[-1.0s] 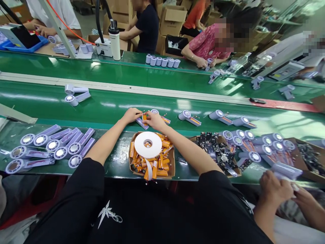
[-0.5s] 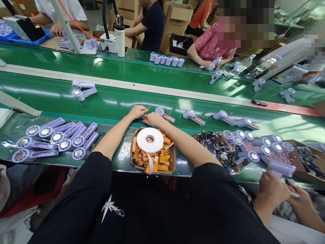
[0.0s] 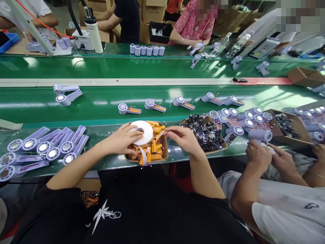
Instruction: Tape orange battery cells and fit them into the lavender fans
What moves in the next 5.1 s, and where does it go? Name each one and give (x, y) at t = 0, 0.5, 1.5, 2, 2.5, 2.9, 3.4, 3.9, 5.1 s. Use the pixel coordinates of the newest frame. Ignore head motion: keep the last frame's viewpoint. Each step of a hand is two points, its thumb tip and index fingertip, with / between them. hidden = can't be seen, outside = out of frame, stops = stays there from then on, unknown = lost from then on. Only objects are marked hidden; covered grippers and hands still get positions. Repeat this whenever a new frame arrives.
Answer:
white tape roll: (141, 132) (129, 132) (128, 139) (129, 139) (133, 141) (120, 159) (106, 152) stops
lavender handheld fan: (68, 98) (68, 98) (68, 98) (68, 98) (68, 98) (68, 98) (91, 97) (115, 104) (120, 104)
orange battery cell: hidden hidden (155, 136) (167, 138) (154, 138) (186, 131) (170, 139) (141, 96) hidden
left hand: (136, 147)/(142, 134) (124, 148)/(131, 137) (125, 153)/(131, 143) (123, 153)/(133, 145) (126, 153)/(137, 146) (125, 169)/(124, 158) (98, 102)/(96, 100) (115, 110)/(116, 109) (124, 101)/(124, 101)
right hand: (166, 133)/(163, 131) (133, 179)/(139, 180) (159, 125)/(153, 121) (164, 132)/(164, 123) (146, 142)/(145, 128) (182, 130)/(186, 120) (171, 140)/(180, 133) (142, 104)/(144, 95) (126, 110)/(124, 107)

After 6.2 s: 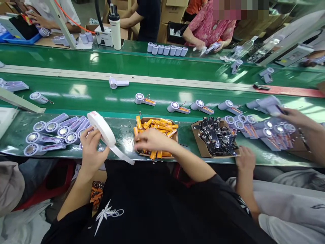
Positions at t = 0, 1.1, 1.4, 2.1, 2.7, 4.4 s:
white tape roll: (102, 129) (128, 151) (117, 144) (117, 144) (117, 144) (105, 131)
lavender handheld fan: (118, 83) (118, 83) (118, 83) (128, 97) (130, 101) (154, 97)
orange battery cell: hidden (157, 120) (184, 121) (184, 127) (135, 95) (141, 107)
left hand: (110, 142)/(107, 128) (136, 160)/(130, 149) (119, 127)/(119, 123) (122, 105)/(127, 101) (134, 100)/(131, 98) (110, 145)/(108, 131)
right hand: (132, 147)/(134, 143) (159, 119)/(161, 115) (187, 123)/(193, 117) (184, 131)/(189, 127) (134, 100)/(133, 94) (133, 134)/(138, 129)

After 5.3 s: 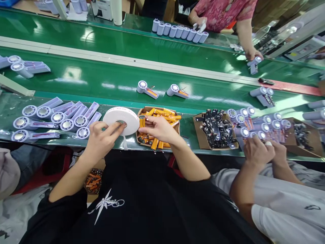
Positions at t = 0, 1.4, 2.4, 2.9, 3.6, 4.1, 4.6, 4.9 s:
white tape roll: (121, 121) (123, 134) (123, 134) (123, 134) (123, 134) (123, 134) (121, 134) (116, 129)
lavender handheld fan: (88, 127) (100, 124) (132, 91) (136, 92) (142, 94) (145, 94) (163, 92) (163, 92)
orange battery cell: (142, 122) (198, 115) (137, 92) (140, 91) (144, 94) (148, 95) (168, 96) (168, 96)
left hand: (114, 132)/(127, 126) (98, 130)/(101, 129) (132, 87)/(133, 88) (135, 87)/(136, 88) (140, 88)/(140, 88) (144, 88)/(144, 89) (119, 142)/(121, 131) (123, 143)/(119, 135)
right hand: (139, 132)/(139, 124) (188, 130)/(197, 122) (134, 98)/(132, 93) (140, 92)/(138, 93) (141, 96)/(140, 94) (145, 100)/(144, 97) (186, 129)/(181, 126) (145, 157)/(141, 147)

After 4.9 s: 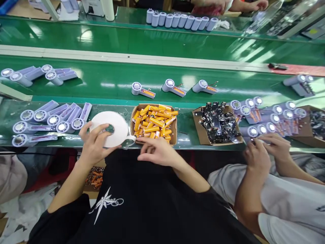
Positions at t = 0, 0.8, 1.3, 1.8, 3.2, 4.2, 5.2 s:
white tape roll: (109, 129) (119, 123) (129, 125) (128, 125) (115, 131) (115, 131) (122, 125)
lavender handheld fan: (81, 118) (81, 118) (81, 118) (81, 118) (121, 84) (144, 82) (144, 82)
orange battery cell: hidden hidden (149, 124) (155, 116) (135, 77) (147, 84) (147, 84)
left hand: (117, 142)/(111, 134) (116, 136)/(122, 126) (121, 136)/(132, 129) (135, 143)/(134, 129) (125, 81)/(125, 85) (120, 121)/(123, 112) (117, 136)/(123, 129)
right hand: (136, 155)/(134, 146) (150, 124)/(153, 122) (146, 129)/(149, 117) (158, 112)/(156, 106) (134, 85)/(134, 76) (155, 114)/(150, 111) (147, 123)/(143, 119)

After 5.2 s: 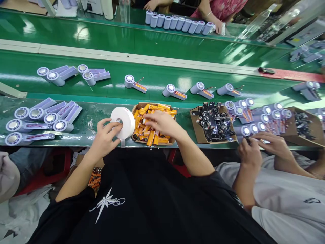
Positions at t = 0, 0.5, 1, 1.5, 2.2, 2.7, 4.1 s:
white tape roll: (123, 123) (128, 126) (132, 123) (113, 126) (112, 121) stops
lavender handheld fan: (95, 77) (95, 77) (95, 77) (95, 77) (95, 77) (111, 75) (127, 88)
orange battery cell: (148, 122) (160, 109) (160, 121) (180, 110) (206, 104) (178, 124) (127, 86)
left hand: (117, 134)/(124, 127) (124, 136)/(132, 130) (123, 136)/(138, 130) (124, 139)/(122, 130) (114, 135)/(119, 127) (122, 83)/(119, 77) (131, 81)/(130, 82)
right hand: (147, 121)/(144, 118) (161, 118)/(159, 113) (151, 134)/(150, 129) (169, 118)/(173, 107) (203, 105)/(218, 102) (174, 132)/(182, 119) (128, 94)/(128, 88)

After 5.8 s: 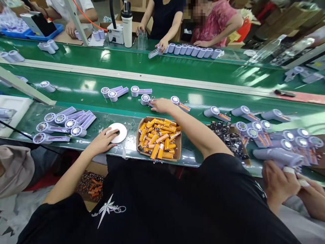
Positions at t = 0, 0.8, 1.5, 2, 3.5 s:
white tape roll: (116, 133) (120, 130) (129, 137) (130, 132) hidden
lavender handheld fan: (141, 91) (141, 91) (141, 91) (141, 91) (163, 92)
orange battery cell: hidden (147, 130) (146, 133) (156, 124) (167, 91)
left hand: (117, 144)/(119, 137) (120, 141)/(121, 133) (122, 144)/(133, 141) (134, 145)/(137, 136) (164, 90)/(163, 92)

